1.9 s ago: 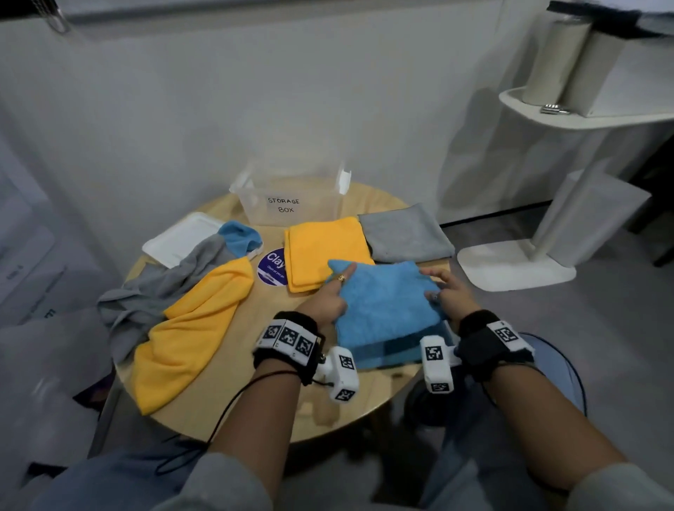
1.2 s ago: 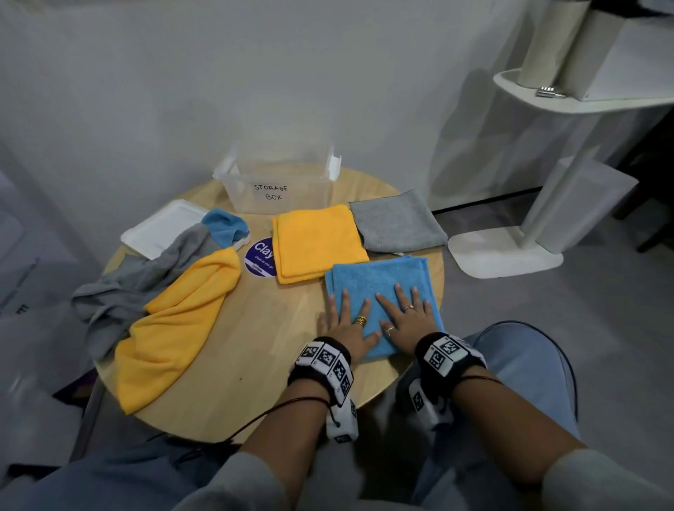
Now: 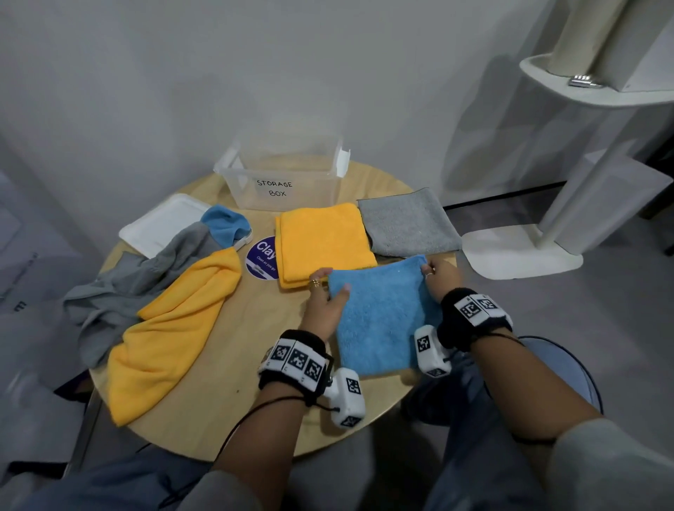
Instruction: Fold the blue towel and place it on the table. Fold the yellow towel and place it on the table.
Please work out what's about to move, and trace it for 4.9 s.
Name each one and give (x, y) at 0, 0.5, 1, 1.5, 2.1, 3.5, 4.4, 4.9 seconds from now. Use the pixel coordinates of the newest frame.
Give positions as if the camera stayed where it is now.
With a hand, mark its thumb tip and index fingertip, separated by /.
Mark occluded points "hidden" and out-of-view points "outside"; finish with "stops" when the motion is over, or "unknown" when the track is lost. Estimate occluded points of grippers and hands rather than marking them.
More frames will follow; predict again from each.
blue towel: (384, 314) (383, 313) (384, 319) (371, 323) stops
yellow towel: (172, 332) (172, 332) (172, 332) (185, 329) (236, 328) (73, 165) (244, 396) (256, 383)
left hand: (346, 286)/(335, 271) (338, 307)/(334, 276) (329, 336)/(315, 312) (171, 342)/(144, 345) (218, 341)/(189, 341) outside outside (186, 455)/(178, 425)
right hand: (424, 266)/(425, 275) (425, 265)/(434, 264) (375, 315)/(389, 280) (183, 301)/(163, 280) (262, 321)/(268, 323) (210, 69)/(236, 101) (344, 380)/(349, 365) (326, 319)/(333, 320)

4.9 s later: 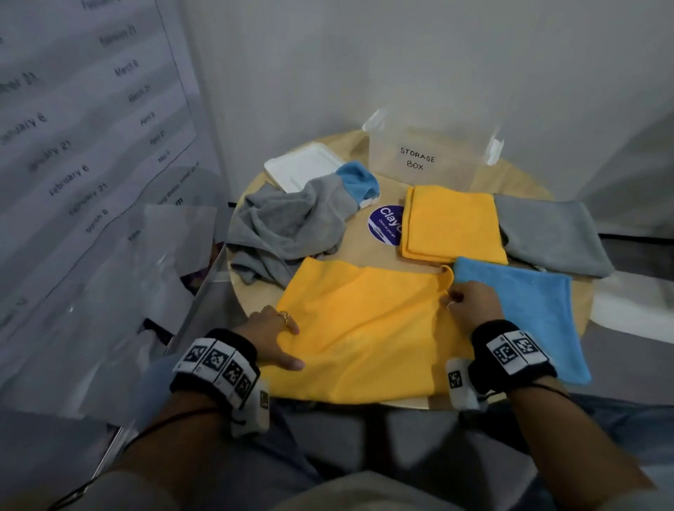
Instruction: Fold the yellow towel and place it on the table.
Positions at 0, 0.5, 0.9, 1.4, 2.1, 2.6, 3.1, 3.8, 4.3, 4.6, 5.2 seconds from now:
yellow towel: (363, 332) (359, 334) (362, 331) (366, 322) (362, 262) (358, 305) (347, 307) (351, 309) (349, 313) stops
left hand: (299, 366)/(292, 341) (273, 353)/(262, 347) (278, 303)/(254, 302) (315, 264)/(298, 271) (227, 211)/(243, 221) (231, 245)/(233, 239) (271, 256)/(253, 266) (340, 348)/(335, 318) (337, 320)/(332, 285) (337, 338)/(310, 292) (258, 306)/(241, 317)
right hand: (446, 299)/(450, 302) (452, 305)/(454, 305) (449, 294)/(452, 292) (447, 276)/(444, 283) (498, 231)/(491, 235) (489, 242)/(486, 239) (449, 262)/(449, 260) (379, 339)/(393, 313) (364, 323)/(363, 286) (360, 339)/(390, 300) (372, 332)/(391, 304)

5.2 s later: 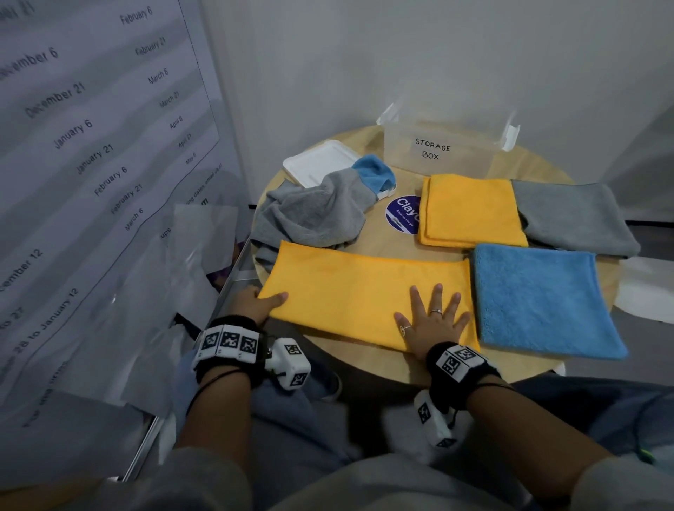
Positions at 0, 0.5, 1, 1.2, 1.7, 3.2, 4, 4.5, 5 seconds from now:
yellow towel: (369, 295) (390, 299) (394, 302) (399, 294) (401, 302) (405, 301) (401, 298) (412, 307) (406, 308)
left hand: (285, 292)/(269, 303) (386, 300)/(379, 278) (429, 338)/(436, 329) (413, 334)/(424, 322) (415, 354)/(420, 347) (439, 299)/(432, 264) (454, 356)/(442, 334) (404, 319)/(410, 299) (405, 349)/(389, 300)
right hand: (396, 314)/(413, 287) (412, 316)/(414, 300) (424, 283)/(441, 308) (439, 272)/(443, 285) (455, 277)/(459, 287) (430, 260)/(428, 271) (446, 263)/(448, 273) (454, 261)/(457, 240) (448, 339)/(461, 310)

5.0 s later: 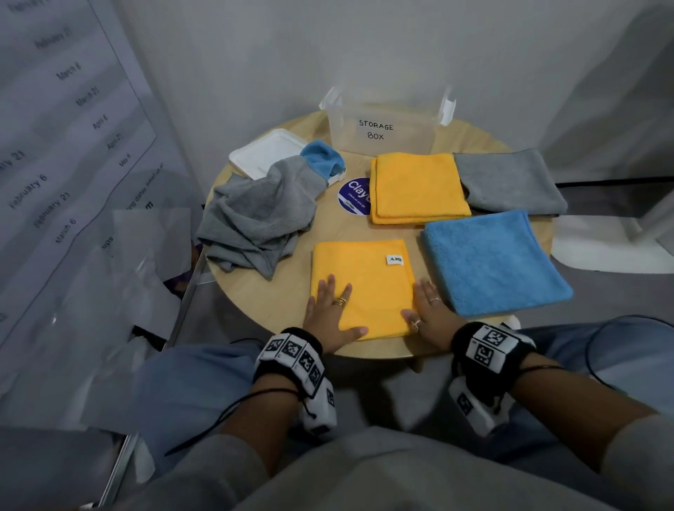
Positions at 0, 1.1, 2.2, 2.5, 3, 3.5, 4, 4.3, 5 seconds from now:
yellow towel: (363, 287) (370, 288) (367, 177) (359, 170) (352, 185) (354, 87) (352, 292) (337, 289) (267, 278)
left hand: (365, 326)/(346, 281) (390, 292)/(376, 299) (249, 168)/(250, 164) (240, 159)/(234, 153) (239, 179)/(221, 175) (207, 108)/(206, 122) (257, 307)/(247, 286) (337, 317)/(322, 289) (259, 294)/(248, 262)
right hand: (404, 310)/(415, 282) (403, 323)/(409, 302) (486, 133)/(488, 117) (479, 138)/(480, 123) (476, 141)/(471, 143) (488, 100)/(482, 110) (445, 291)/(466, 277) (429, 266)/(446, 273) (320, 330)/(337, 273)

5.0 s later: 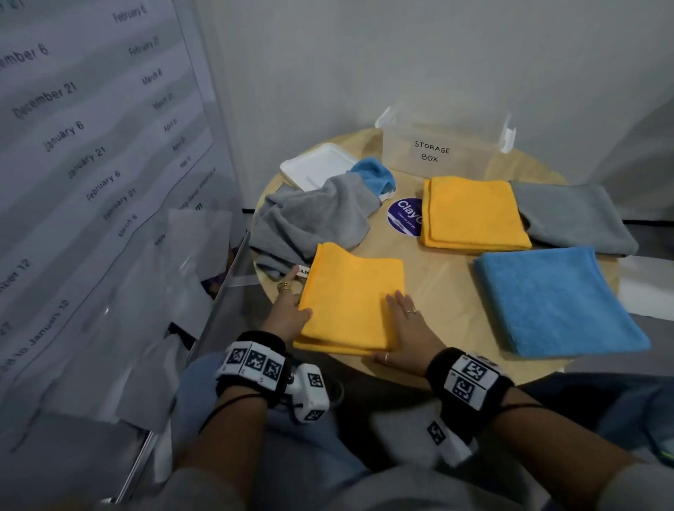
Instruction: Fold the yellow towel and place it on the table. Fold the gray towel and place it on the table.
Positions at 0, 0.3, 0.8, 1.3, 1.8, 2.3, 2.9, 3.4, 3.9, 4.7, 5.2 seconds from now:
yellow towel: (352, 300) (357, 303) (360, 307) (471, 165) (488, 183) (477, 192) stops
gray towel: (313, 219) (313, 219) (313, 219) (313, 219) (313, 219) (334, 211) (330, 228) (387, 242) (464, 269) (452, 92) (391, 317)
left hand: (309, 308)/(299, 275) (311, 321)/(323, 294) (331, 336)/(299, 331) (409, 162)/(398, 171) (439, 219)/(434, 202) (329, 215)/(319, 188) (316, 279)/(299, 247) (387, 227)/(390, 162) (428, 267)/(402, 259) (272, 90)/(275, 71) (276, 351)/(285, 352)
right hand: (370, 353)/(389, 295) (396, 344)/(405, 301) (389, 318)/(411, 301) (492, 166)/(488, 160) (512, 215)/(501, 206) (393, 208)/(393, 207) (365, 194)/(357, 181) (389, 194)/(369, 184) (551, 154)/(552, 146) (620, 62)/(620, 40) (491, 346)/(526, 365)

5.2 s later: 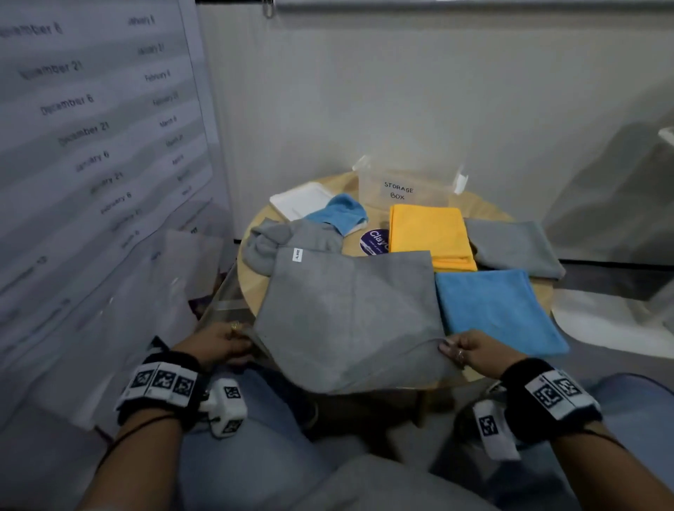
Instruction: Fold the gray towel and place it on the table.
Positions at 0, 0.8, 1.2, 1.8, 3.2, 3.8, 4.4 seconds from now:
gray towel: (351, 316) (341, 333) (345, 329) (346, 329) (338, 320) (365, 320) (342, 326)
left hand: (251, 345)/(259, 346) (248, 306)/(243, 319) (274, 270)/(269, 284) (277, 262)/(269, 270) (325, 329)/(308, 305) (381, 336)/(360, 309) (308, 329)/(302, 288)
right hand: (436, 346)/(462, 359) (424, 313)/(426, 325) (430, 297)/(431, 304) (430, 290)/(439, 296) (409, 344)/(425, 346) (423, 285)/(415, 275) (350, 330)/(354, 306)

